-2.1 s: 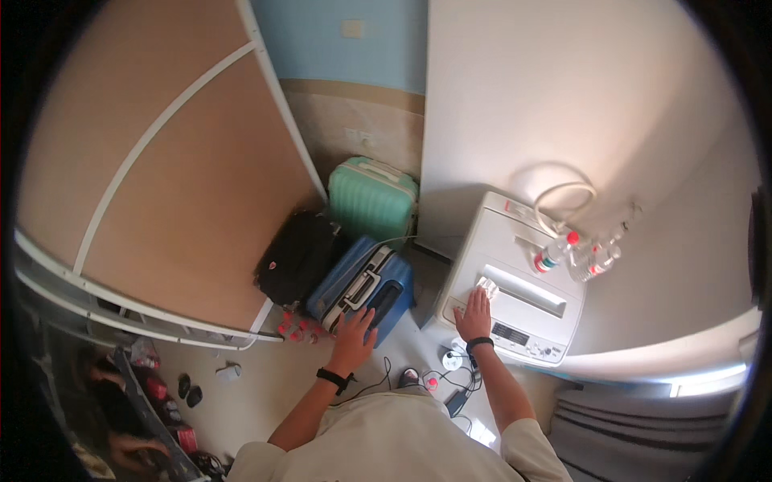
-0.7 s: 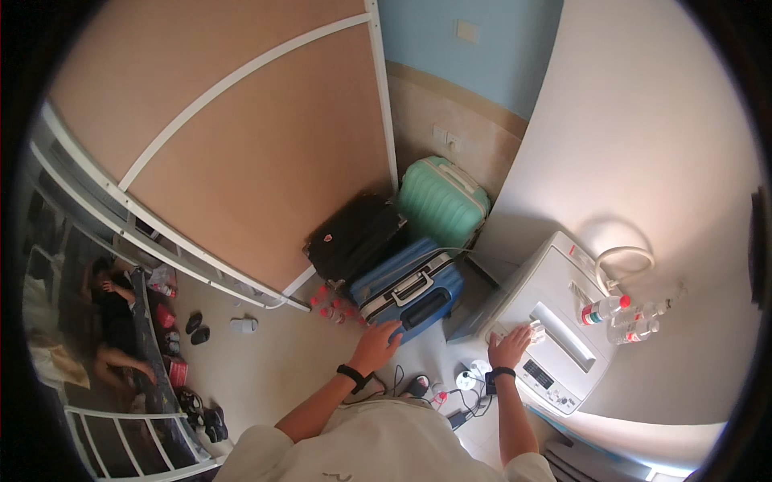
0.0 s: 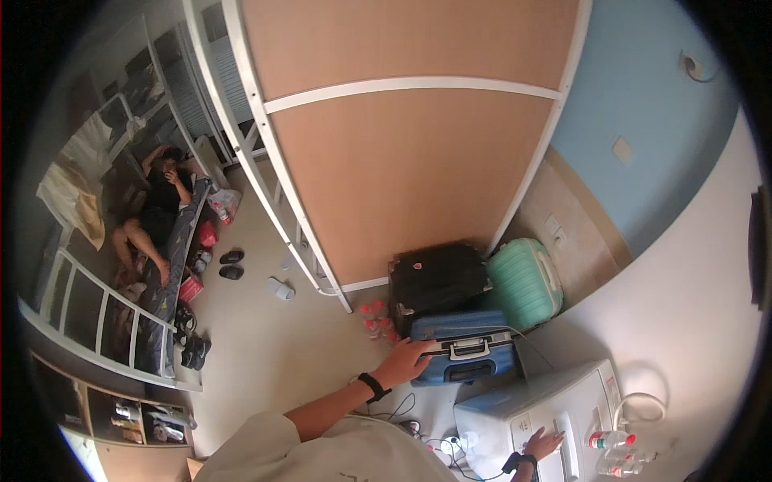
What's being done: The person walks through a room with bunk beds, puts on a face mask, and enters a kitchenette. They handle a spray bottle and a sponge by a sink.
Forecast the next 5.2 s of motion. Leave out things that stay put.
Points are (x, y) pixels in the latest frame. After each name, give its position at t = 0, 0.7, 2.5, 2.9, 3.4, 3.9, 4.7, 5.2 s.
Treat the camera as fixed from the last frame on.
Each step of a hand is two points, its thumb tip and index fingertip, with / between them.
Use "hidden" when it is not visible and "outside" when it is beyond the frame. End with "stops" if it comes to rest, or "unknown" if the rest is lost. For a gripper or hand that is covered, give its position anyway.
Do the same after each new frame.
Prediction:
left hand: (431, 356)/(437, 339) (290, 284)/(292, 284) (196, 178)/(200, 173) (212, 166)/(216, 161) (238, 151)/(241, 145) (244, 144)/(248, 139) (240, 127)/(248, 120) (240, 107)/(242, 105)
right hand: (545, 427)/(559, 430) (372, 314)/(380, 325) (186, 221)/(194, 212) (187, 209)/(194, 207) (212, 184)/(216, 185) (251, 152)/(254, 151) (242, 137)/(244, 135) (245, 118)/(247, 118)

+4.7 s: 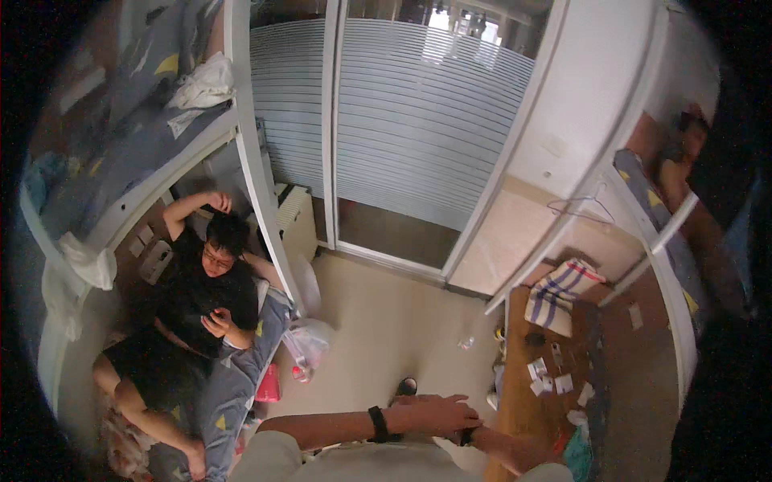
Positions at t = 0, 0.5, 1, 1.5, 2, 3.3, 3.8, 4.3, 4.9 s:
white translucent mesh pouch: hidden (256, 186) (256, 186) (256, 186) (256, 186) (285, 143) (322, 155) (334, 168) (351, 173)
left hand: (454, 431)/(477, 419) (434, 276)/(438, 268) (367, 196)/(368, 193) (357, 178)/(354, 175) (327, 157)/(320, 154) (285, 147)/(283, 152) (335, 157)/(332, 160) (354, 170)/(351, 171) (347, 167)/(344, 166)
right hand: (428, 405)/(430, 390) (427, 292)/(427, 289) (394, 209)/(395, 211) (381, 184)/(382, 184) (387, 176)/(386, 175) (352, 164)/(352, 163) (333, 159)/(332, 162) (347, 165)/(345, 168) (371, 163)/(364, 159)

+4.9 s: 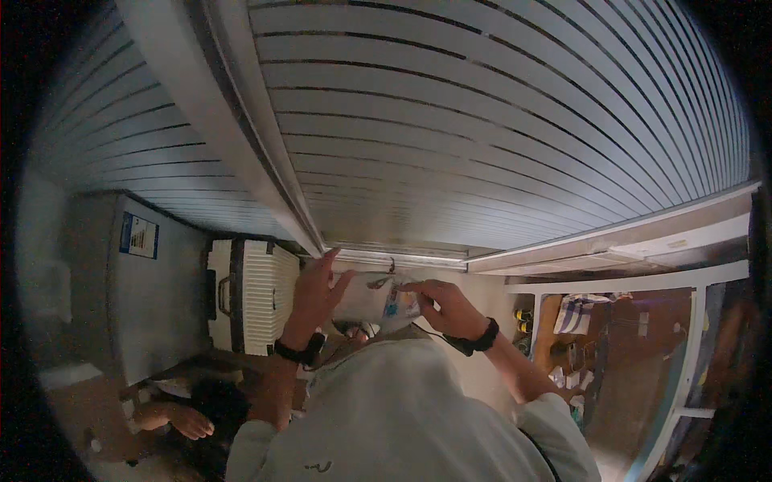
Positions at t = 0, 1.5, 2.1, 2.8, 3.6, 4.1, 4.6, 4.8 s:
white translucent mesh pouch: (374, 300) (478, 302) (451, 298) (249, 250) (213, 246) (219, 277) (219, 277) hidden
left hand: (355, 274)/(342, 256) (441, 269)/(429, 268) (405, 272)/(394, 282) (197, 237)/(196, 237) (183, 258)/(183, 250) (270, 241)/(269, 258) (430, 268)/(434, 263) (477, 299)/(482, 296)
right hand: (424, 296)/(404, 284) (505, 286)/(501, 261) (480, 278)/(474, 257) (428, 278)/(425, 267) (427, 273)/(427, 262) (432, 278)/(433, 269) (485, 317)/(486, 309) (501, 338)/(502, 330)

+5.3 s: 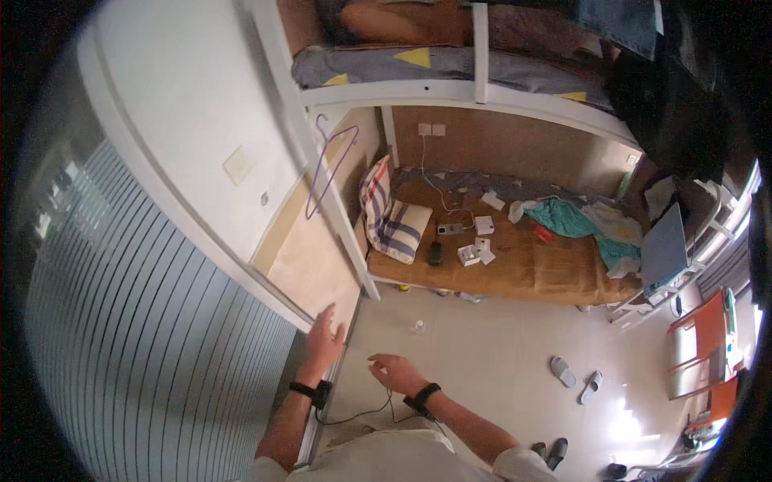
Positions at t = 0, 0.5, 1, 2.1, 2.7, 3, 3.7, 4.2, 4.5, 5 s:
light blue cloth on a purple hanger: (663, 249) (663, 249) (663, 249) (663, 249) (663, 249) (664, 247) (649, 234) (590, 213) (545, 209) (434, 193)
left hand: (344, 322)/(335, 302) (317, 222)/(299, 207) (390, 241)/(388, 232) (579, 230)/(578, 222) (596, 205)/(593, 199) (601, 217)/(596, 211) (577, 253)/(572, 245) (493, 263)/(486, 255) (446, 278)/(437, 269) (387, 290)/(374, 288)
right hand: (371, 364)/(371, 357) (430, 325)/(432, 321) (488, 293)/(491, 291) (653, 278)/(653, 277) (687, 256)/(696, 253) (683, 259)/(692, 257) (639, 234)/(644, 224) (586, 229)/(590, 213) (535, 229)/(537, 208) (434, 229)/(429, 204)

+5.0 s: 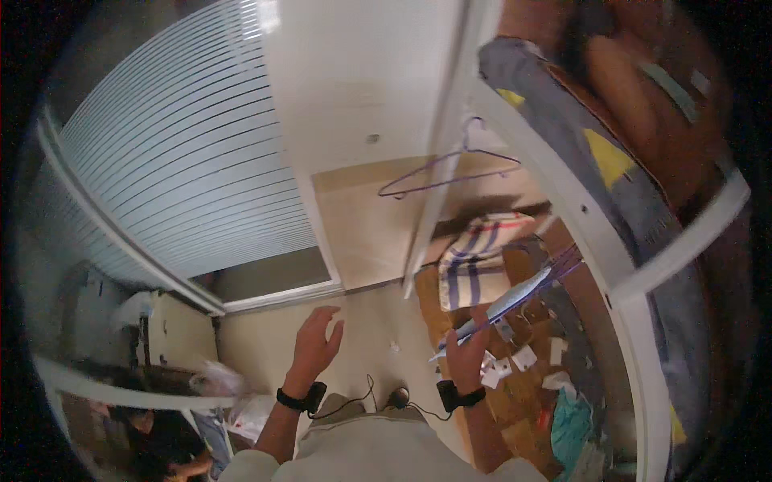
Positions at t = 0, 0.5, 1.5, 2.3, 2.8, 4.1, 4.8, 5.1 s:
light blue cloth on a purple hanger: (507, 301) (462, 251) (481, 272) (481, 272) (481, 272) (481, 272) hidden hidden
striped frosted glass sliding door: (193, 157) (193, 157) (193, 157) (199, 104) (161, 111) (107, 164) (102, 374) (102, 374)
left hand: (342, 321)/(337, 307) (270, 299)/(264, 286) (194, 184)/(177, 176) (175, 194)/(159, 186) (213, 205)/(212, 203) (207, 215)/(197, 215) (228, 184)/(228, 177) (217, 161)/(219, 152)
right hand: (452, 330)/(477, 309) (447, 276)/(481, 259) (280, 209)/(298, 179) (267, 195)/(289, 170) (236, 207)/(253, 178) (279, 227)/(285, 211) (262, 176)/(262, 175) (250, 144)/(252, 141)

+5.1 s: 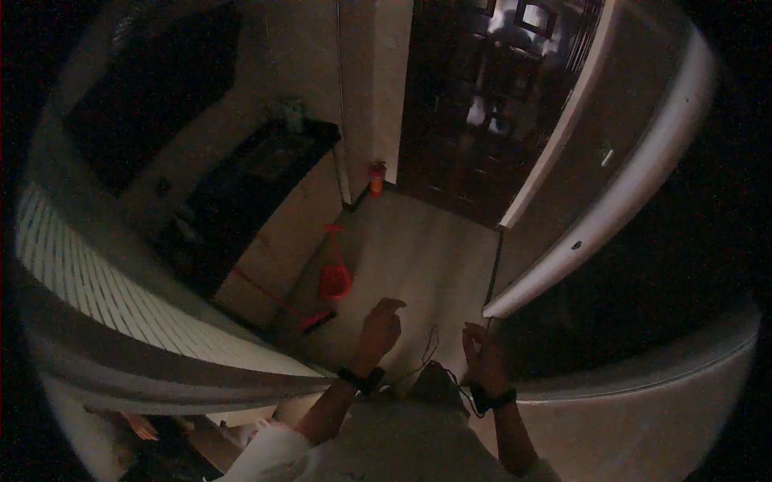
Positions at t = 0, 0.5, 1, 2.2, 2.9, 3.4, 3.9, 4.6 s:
left hand: (394, 314)/(402, 301) (379, 274)/(382, 265) (428, 205)/(427, 199) (351, 135)/(347, 135) (369, 130)/(362, 132) (379, 142)/(374, 143) (385, 223)/(380, 227) (350, 204)/(346, 210)
right hand: (464, 337)/(467, 325) (484, 291)/(484, 281) (514, 268)/(512, 260) (418, 69)/(419, 63) (423, 75)/(423, 71) (423, 97)/(420, 95) (405, 118)/(398, 118) (377, 130)/(373, 131)

